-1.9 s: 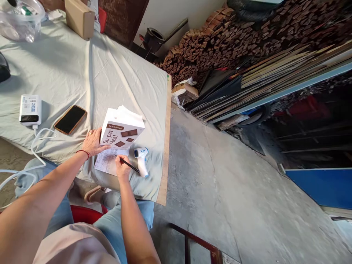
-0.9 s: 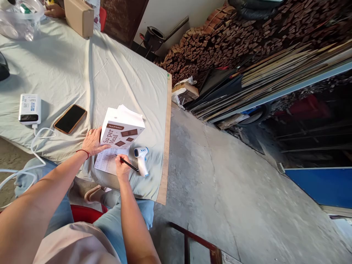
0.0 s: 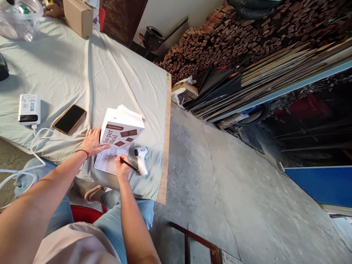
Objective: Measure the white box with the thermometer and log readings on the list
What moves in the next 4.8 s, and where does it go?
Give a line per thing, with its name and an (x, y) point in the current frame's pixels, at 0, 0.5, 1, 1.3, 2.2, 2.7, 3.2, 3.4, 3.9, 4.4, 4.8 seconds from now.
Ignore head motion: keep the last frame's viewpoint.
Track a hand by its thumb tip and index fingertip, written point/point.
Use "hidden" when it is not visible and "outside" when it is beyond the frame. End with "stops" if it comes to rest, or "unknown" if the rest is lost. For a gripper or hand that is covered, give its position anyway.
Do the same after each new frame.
white Super Meal box: (121, 128) (120, 126) (116, 123) (118, 125) (115, 123) (116, 124) (120, 126) (121, 128) (123, 131) (121, 129) (125, 126)
white infrared thermometer: (141, 159) (141, 159) (140, 154) (139, 148) (124, 128) (136, 138) (142, 153) (143, 159) stops
black pen: (129, 165) (128, 166) (113, 160) (113, 160) (113, 160) (113, 160) (113, 160) (115, 158) (121, 168) (130, 182) (140, 199)
left hand: (110, 146)/(104, 128) (109, 142)/(102, 126) (105, 136)/(100, 127) (102, 134)/(102, 127) (105, 137)/(101, 126) (108, 141)/(101, 126) (110, 144)/(104, 124) (111, 148)/(105, 124) (111, 151)/(106, 128) (111, 145)/(105, 131) (112, 140)/(106, 127)
right hand: (118, 157)/(117, 158) (121, 157)/(120, 157) (134, 160)/(138, 156) (137, 152)/(137, 153) (123, 129)/(120, 135) (133, 141)/(128, 141) (133, 158)/(135, 155) (124, 160)/(122, 159) (105, 173)/(105, 163) (111, 182)/(113, 160) (138, 178)/(136, 187)

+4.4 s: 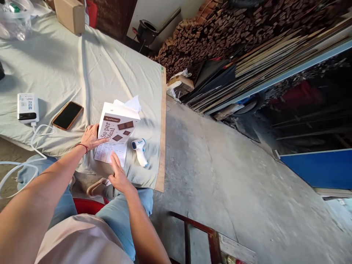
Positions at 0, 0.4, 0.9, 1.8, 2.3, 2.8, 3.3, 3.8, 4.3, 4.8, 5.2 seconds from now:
black pen: (127, 170) (136, 183) (135, 158) (126, 156) (126, 156) (126, 157) (126, 156) (127, 157) (127, 157) (117, 155) (116, 154)
left hand: (109, 140)/(103, 126) (109, 134)/(103, 123) (108, 132)/(103, 120) (111, 143)/(101, 120) (111, 144)/(102, 120) (111, 144)/(102, 120) (111, 144)/(102, 120) (111, 144)/(102, 120) (107, 138)/(102, 119) (105, 129)/(102, 121) (103, 127)/(102, 125)
right hand: (111, 174)/(111, 153) (136, 168)/(134, 177) (135, 154)/(132, 157) (117, 149)/(116, 152) (117, 149)/(116, 151) (118, 149)/(117, 152) (119, 150)/(117, 152) (119, 150)/(118, 152) (120, 149)/(119, 152) (127, 154)/(124, 147) (136, 149)/(140, 149)

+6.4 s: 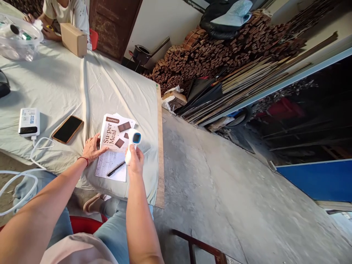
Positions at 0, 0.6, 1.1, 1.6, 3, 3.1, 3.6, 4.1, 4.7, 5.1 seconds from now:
white infrared thermometer: (133, 142) (141, 164) (141, 164) (141, 164) (141, 164) (141, 164) (141, 164) (141, 164) (140, 159) (139, 146)
black pen: (116, 169) (116, 169) (133, 171) (128, 171) (128, 172) (128, 172) (131, 173) (130, 173) (117, 170) (117, 170)
right hand: (132, 145)/(128, 148) (126, 166)/(123, 161) (125, 165)/(123, 165) (120, 165)/(119, 166) (120, 165)/(119, 167) (120, 165)/(119, 167) (122, 166)/(121, 167) (121, 166)/(120, 167) (136, 167)/(140, 161) (137, 149)/(131, 152)

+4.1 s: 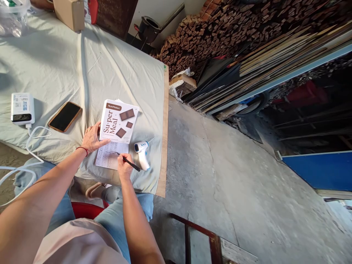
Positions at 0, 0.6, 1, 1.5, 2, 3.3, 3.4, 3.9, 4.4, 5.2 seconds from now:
white infrared thermometer: (142, 154) (141, 149) (140, 135) (125, 123) (134, 131) (140, 153) stops
black pen: (130, 163) (116, 160) (116, 160) (116, 160) (116, 160) (121, 165) (117, 167) (123, 164) (124, 164) (127, 168)
paper log sheet: (110, 155) (110, 155) (110, 155) (110, 155) (110, 155) (110, 155) (108, 152) (111, 148) stops
left hand: (110, 141)/(103, 123) (106, 136)/(101, 122) (106, 136)/(101, 122) (106, 136)/(101, 122) (106, 137)/(101, 123) (106, 140)/(101, 126) (105, 135)/(100, 122) (105, 126)/(102, 114) (95, 152)/(93, 139) (102, 207)/(109, 199)
right hand: (121, 155)/(120, 157) (137, 157)/(141, 150) (138, 138)/(132, 141) (125, 123)/(120, 131) (131, 134)/(130, 135) (116, 158)/(115, 151) (113, 159)/(112, 152) (117, 156)/(115, 149) (121, 154)/(119, 148) (122, 157)/(121, 151)

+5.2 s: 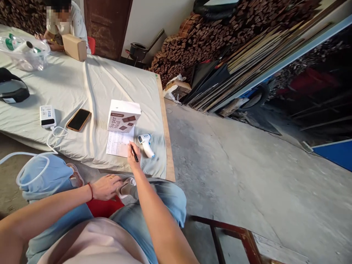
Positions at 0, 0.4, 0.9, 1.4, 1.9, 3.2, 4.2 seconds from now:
black pen: (134, 153) (133, 150) (137, 153) (136, 146) stops
left hand: (117, 192)/(122, 185) (129, 179)/(129, 182) (124, 159)/(126, 161) (126, 168)/(127, 155) stops
right hand: (129, 146)/(128, 143) (131, 147)/(130, 145) (134, 150)/(136, 150) (131, 145)/(132, 147) stops

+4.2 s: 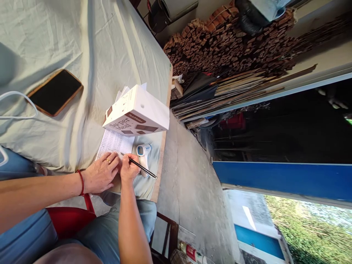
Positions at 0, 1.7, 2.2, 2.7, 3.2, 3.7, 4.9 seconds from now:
white Super Meal box: (136, 114) hidden (126, 111) (125, 111) (129, 105) (132, 110) (132, 119)
white infrared thermometer: (144, 156) (153, 152) (149, 121) (145, 122) (144, 149) (145, 156) (145, 156)
black pen: (140, 166) (117, 159) (117, 159) (117, 159) (117, 159) (116, 162) (136, 169)
right hand: (127, 155)/(125, 157) (145, 155)/(142, 154) (146, 124)/(135, 126) (145, 125)/(134, 123) (140, 153)/(143, 151) (125, 157)/(119, 153) (123, 157)/(121, 158)

